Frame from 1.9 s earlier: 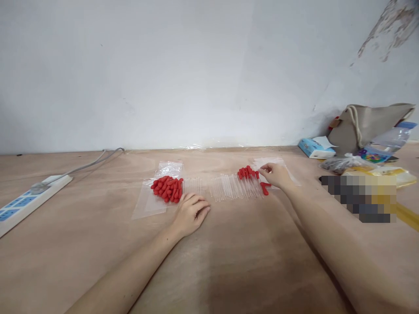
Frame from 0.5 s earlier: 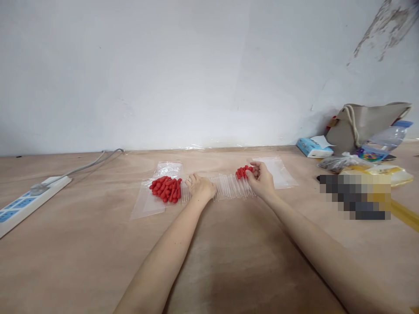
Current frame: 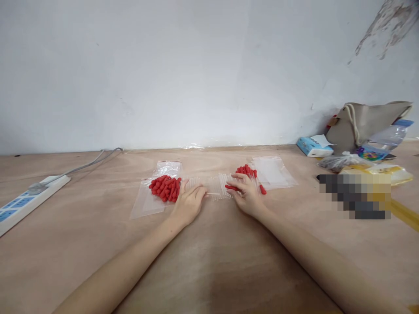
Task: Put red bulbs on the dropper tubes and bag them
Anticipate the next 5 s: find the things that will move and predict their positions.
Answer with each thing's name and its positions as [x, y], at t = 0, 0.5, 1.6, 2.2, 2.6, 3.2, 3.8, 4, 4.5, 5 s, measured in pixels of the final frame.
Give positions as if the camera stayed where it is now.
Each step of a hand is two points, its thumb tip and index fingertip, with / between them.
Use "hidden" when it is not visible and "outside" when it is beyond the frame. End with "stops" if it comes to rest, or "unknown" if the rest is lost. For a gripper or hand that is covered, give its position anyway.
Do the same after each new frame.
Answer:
red rubber bulb: [230, 187] [223, 199] [222, 204] [221, 206] [226, 191] [254, 168] [254, 172] [254, 172] hidden hidden
clear dropper tube: [205, 194] [209, 199] [212, 204] [211, 205] [216, 197] [258, 181] [258, 185] [258, 185] hidden hidden
red rubber bulb: [263, 189] [263, 189] [263, 189] [263, 189] [263, 189] [263, 189] [263, 189] [264, 190] [260, 177] [225, 194]
clear dropper tube: hidden hidden hidden hidden hidden hidden hidden hidden [189, 184] [207, 200]
left hand: [205, 193]/[208, 193] [197, 200]/[207, 197] [200, 205]/[211, 202] [205, 207]/[212, 204] [207, 206]/[212, 193] [205, 204]/[209, 201] [199, 196]/[195, 199] [201, 190]/[196, 190] [205, 183]/[200, 186] [203, 199]/[203, 200]
right hand: [230, 189]/[227, 184] [222, 202]/[220, 197] [222, 205]/[217, 205] [217, 209]/[216, 207] [221, 195]/[220, 188] [252, 167]/[253, 167] [262, 185]/[272, 190] [260, 188]/[267, 194] [255, 172]/[259, 177] [226, 196]/[222, 195]

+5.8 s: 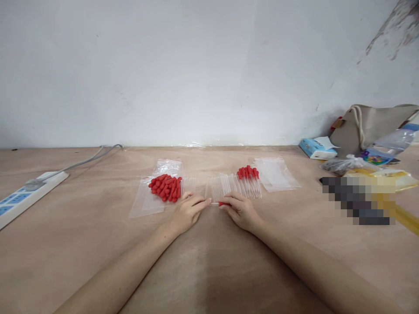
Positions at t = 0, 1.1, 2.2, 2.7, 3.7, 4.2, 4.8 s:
red rubber bulb: [223, 203] [226, 198] [250, 177] [255, 179] hidden hidden hidden
clear dropper tube: [213, 203] [214, 203] [249, 188] [255, 189] hidden hidden hidden
red rubber bulb: hidden hidden hidden hidden hidden [166, 181] [204, 196]
clear dropper tube: hidden hidden hidden hidden [235, 177] [231, 186] [222, 195]
left hand: [202, 204]/[212, 202] [211, 209]/[216, 201] [209, 206]/[212, 202] [208, 206]/[210, 204] [180, 183]/[174, 181] [170, 180]/[167, 181] [203, 199]/[208, 195]
right hand: [223, 207]/[217, 204] [221, 203]/[219, 196] [246, 177]/[248, 179] [253, 181]/[251, 182] [239, 181]/[241, 184] [233, 193]/[231, 188] [229, 200]/[225, 198]

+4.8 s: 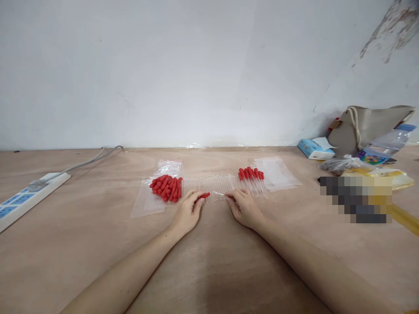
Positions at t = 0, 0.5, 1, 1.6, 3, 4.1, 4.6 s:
red rubber bulb: [204, 195] [205, 200] [208, 205] [207, 205] [207, 206] [264, 179] [265, 176]
clear dropper tube: [222, 194] [219, 201] [219, 204] [219, 204] [219, 206] [266, 190] hidden
left hand: [203, 199]/[209, 195] [208, 202]/[209, 201] [209, 206]/[212, 205] [210, 207]/[210, 206] [208, 208]/[209, 207] [207, 207]/[209, 200] [207, 207]/[209, 203]
right hand: [230, 199]/[225, 198] [225, 204]/[223, 204] [227, 204]/[223, 203] [227, 203]/[223, 203] [225, 207]/[223, 207] [258, 183]/[262, 185] [262, 186]/[260, 188]

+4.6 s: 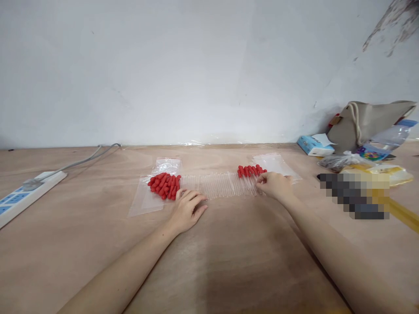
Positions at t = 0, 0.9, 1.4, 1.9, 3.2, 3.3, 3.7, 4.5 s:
clear dropper tube: hidden hidden hidden hidden hidden [263, 181] [222, 191] [220, 194]
left hand: [206, 205]/[208, 201] [203, 200]/[204, 198] [188, 189]/[186, 185] [189, 190]/[188, 188] [182, 184]/[179, 181] [177, 181]/[174, 179] [177, 183]/[171, 184] [174, 177]/[173, 175]
right hand: [261, 183]/[259, 185] [258, 180]/[264, 189] [268, 171]/[268, 179] [269, 179]/[269, 180] [261, 181]/[267, 188] [262, 179]/[269, 186] [233, 193]/[233, 194] [227, 199]/[224, 198]

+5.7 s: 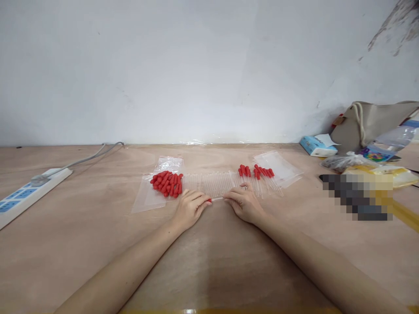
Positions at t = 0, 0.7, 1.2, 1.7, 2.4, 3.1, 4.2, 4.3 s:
red rubber bulb: [208, 201] [209, 205] [225, 172] [254, 171] stops
clear dropper tube: [219, 199] [220, 203] [236, 181] [257, 183] [255, 184] hidden hidden hidden
clear dropper tube: hidden hidden hidden hidden hidden [259, 170] [218, 199] [218, 199]
left hand: [210, 203]/[212, 201] [213, 206]/[212, 207] [207, 200]/[209, 190] [205, 200]/[207, 191] [204, 200]/[207, 194] [178, 176]/[176, 177] [181, 193]/[178, 187] [181, 193]/[178, 187]
right hand: [228, 198]/[224, 199] [226, 203]/[224, 205] [240, 184]/[241, 187] [255, 178]/[259, 185] [267, 184]/[270, 186] [264, 173]/[270, 183] [223, 200]/[227, 198] [223, 200]/[227, 199]

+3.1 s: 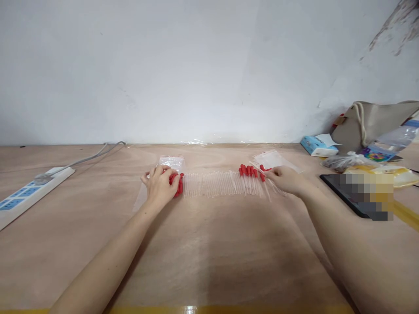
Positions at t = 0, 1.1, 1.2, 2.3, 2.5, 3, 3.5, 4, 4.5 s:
red rubber bulb: hidden hidden hidden [165, 177] [175, 174] [206, 199] [207, 198] [209, 203] [207, 206]
clear dropper tube: [259, 169] [219, 198] [219, 198] [220, 197] [222, 195] [220, 195] [220, 198] [220, 201] [219, 204]
left hand: [178, 175]/[177, 176] [181, 192]/[179, 186] [181, 192]/[179, 186] [174, 178]/[169, 182] [183, 176]/[181, 178] [211, 200]/[211, 202] [210, 199]/[212, 200] [212, 205]/[214, 207] [213, 207]/[213, 211]
right hand: [264, 173]/[270, 182] [224, 199]/[227, 197] [223, 199]/[227, 198] [225, 199]/[229, 198] [227, 196]/[230, 197] [227, 198]/[221, 196] [225, 201]/[221, 199] [227, 200]/[222, 201] [223, 205]/[220, 207]

